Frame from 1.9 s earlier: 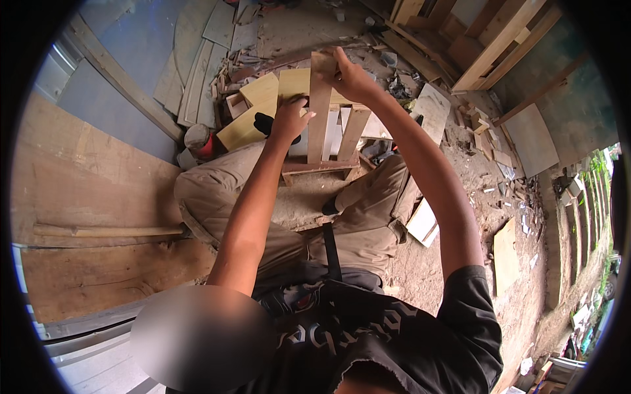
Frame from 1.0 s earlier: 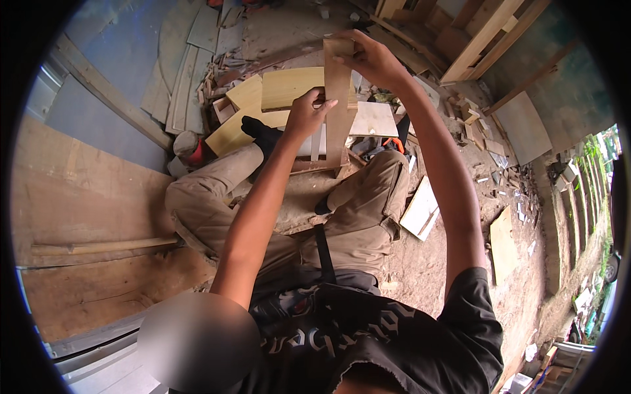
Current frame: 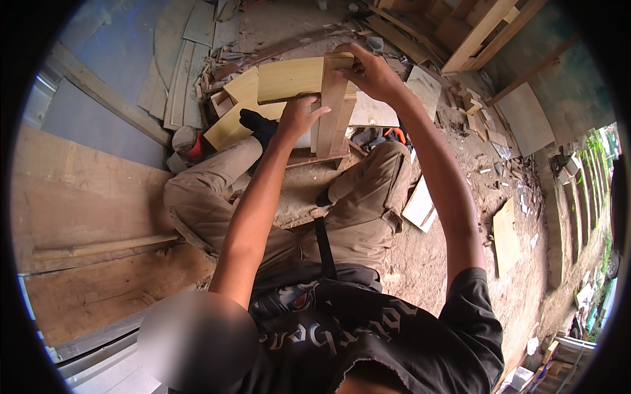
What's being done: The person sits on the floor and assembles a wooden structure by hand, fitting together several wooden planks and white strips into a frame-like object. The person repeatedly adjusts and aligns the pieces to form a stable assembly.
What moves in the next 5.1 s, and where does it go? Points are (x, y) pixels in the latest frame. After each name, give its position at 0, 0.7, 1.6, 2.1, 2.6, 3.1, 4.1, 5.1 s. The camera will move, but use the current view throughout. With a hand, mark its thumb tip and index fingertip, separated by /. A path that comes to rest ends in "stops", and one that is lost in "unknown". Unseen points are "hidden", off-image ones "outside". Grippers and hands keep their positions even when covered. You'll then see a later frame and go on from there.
long loose wooden plank: (331, 103) (331, 98) (332, 99) (353, 93) (347, 94) (364, 93) (387, 117) (371, 104)
wooden frame with white strip: (310, 111) (311, 109) (305, 107) (312, 108) (306, 106) (311, 104) (327, 116) (314, 109)
left hand: (331, 111)/(320, 99) (327, 108)/(319, 92) (314, 113)/(303, 98) (325, 125)/(309, 110) (335, 133)/(323, 121) (344, 128)/(338, 118) (353, 142)/(345, 125) (343, 131)/(335, 117)
right hand: (340, 74)/(338, 52) (338, 71)/(337, 47) (322, 94)/(344, 75) (345, 90)/(369, 76) (337, 96)/(361, 76) (340, 117)/(369, 97) (345, 122)/(367, 114) (365, 114)/(355, 120)

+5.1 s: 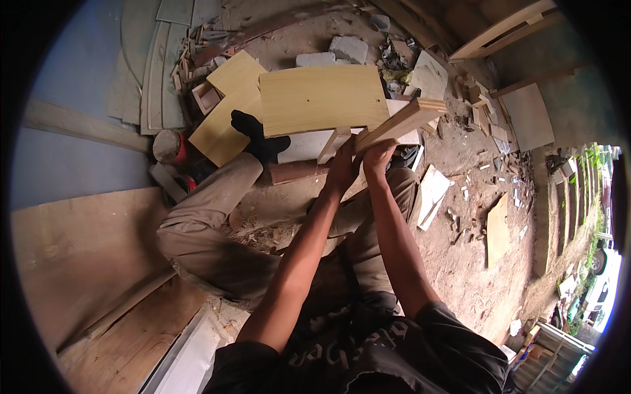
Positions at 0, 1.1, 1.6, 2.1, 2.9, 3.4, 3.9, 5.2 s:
long loose wooden plank: (396, 124) (293, 86) (268, 125) (256, 117) (282, 105) (280, 107) (275, 111) (262, 120)
wooden frame with white strip: (328, 123) (305, 126) (274, 155) (261, 154) (285, 141) (285, 143) (281, 149) (275, 153)
left hand: (362, 153)/(353, 134) (268, 62)/(275, 65) (242, 109)/(255, 112) (261, 115)/(259, 124) (291, 104)/(283, 115) (289, 107)/(280, 117) (284, 114)/(272, 122) (271, 125)/(270, 132)
right hand: (392, 140)/(374, 137) (342, 154)/(383, 131) (330, 176)/(348, 151) (327, 175)/(342, 155) (342, 166)/(357, 147) (330, 163)/(345, 142) (326, 167)/(342, 148) (315, 171)/(329, 151)

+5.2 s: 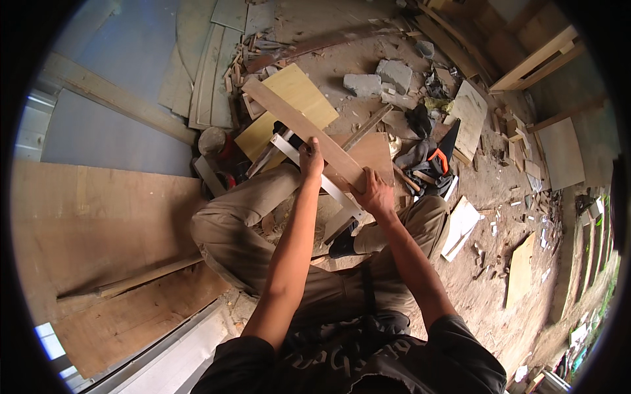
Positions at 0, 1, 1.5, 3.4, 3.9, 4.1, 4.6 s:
long loose wooden plank: (307, 132) (294, 140) (302, 132) (319, 120) (317, 118) (319, 117) (324, 115)
wooden frame with white strip: (315, 164) (302, 167) (309, 163) (325, 156) stops
left hand: (314, 137)/(312, 144) (290, 144)/(300, 149) (299, 131)/(308, 141) (309, 149)/(311, 146) (322, 154)/(325, 161) (323, 152)/(324, 161) (319, 152)/(318, 158)
right hand: (351, 186)/(367, 169) (347, 200)/(358, 178) (351, 190)/(364, 170) (359, 175)/(376, 159) (359, 174)/(376, 153) (360, 173)/(376, 153) (366, 175)/(378, 158)

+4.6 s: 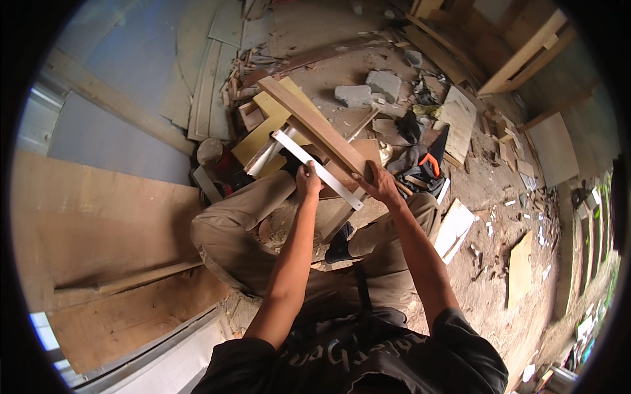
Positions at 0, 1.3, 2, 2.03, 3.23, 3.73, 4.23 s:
long loose wooden plank: (315, 123) (332, 109) (313, 134) stops
left hand: (312, 159)/(312, 165) (312, 163)/(312, 167) (315, 159)/(320, 165) (315, 160)/(319, 165) (315, 159)/(318, 163) (316, 159)/(319, 165) (312, 162)/(330, 166)
right hand: (356, 177)/(368, 162) (367, 170)/(385, 153) (357, 181)/(370, 165) (357, 181)/(370, 165) (353, 179)/(369, 162) (355, 178)/(369, 163) (352, 179)/(369, 168)

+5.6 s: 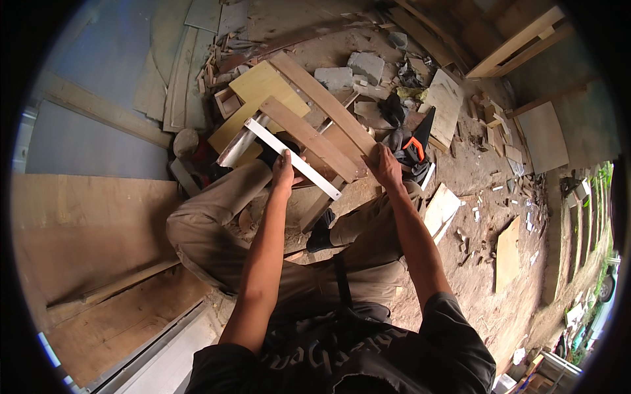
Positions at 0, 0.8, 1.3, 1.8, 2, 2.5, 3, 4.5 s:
long loose wooden plank: (325, 101) (345, 105) (312, 102) (293, 121) (290, 116) (285, 118) (302, 130) (294, 115)
left hand: (287, 150)/(292, 152) (288, 148)/(292, 152) (291, 149)/(294, 152) (292, 150)/(300, 155) (295, 149)/(302, 154) (316, 140)/(298, 118) (315, 143)/(301, 119) (322, 150)/(299, 119)
right hand: (364, 159)/(379, 144) (369, 164)/(375, 164) (353, 167)/(367, 153) (340, 173)/(353, 156) (334, 168)/(349, 151) (334, 171)/(347, 146) (356, 189)/(366, 168) (355, 166)/(357, 155)

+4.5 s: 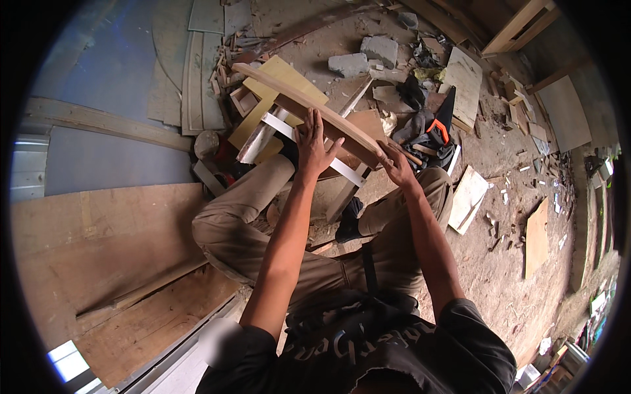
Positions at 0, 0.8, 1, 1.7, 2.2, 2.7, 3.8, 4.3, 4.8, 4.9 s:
long loose wooden plank: (311, 106) (321, 104) (314, 106) (308, 115) (301, 153) (295, 163) (302, 149) (321, 138) (340, 146) (340, 146)
wooden frame with white strip: (314, 141) (315, 142) (315, 144) (314, 147) (321, 138) (315, 149) (312, 134) (340, 127) (354, 129) (354, 131)
left hand: (343, 139)/(316, 110) (335, 140)/(317, 116) (305, 144)/(284, 139) (283, 149)/(304, 142) (280, 145)/(295, 133) (279, 150)/(291, 143) (297, 137)/(295, 136) (322, 131)/(319, 127) (346, 144)/(351, 143) (346, 147)/(351, 147)
right hand: (378, 153)/(379, 142) (390, 142)/(383, 140) (377, 157)/(382, 142) (374, 181)/(387, 160) (367, 206)/(374, 182) (359, 183)/(375, 174) (335, 158)/(345, 150) (363, 150)/(370, 148) (386, 141)/(390, 138) (384, 144)/(389, 141)

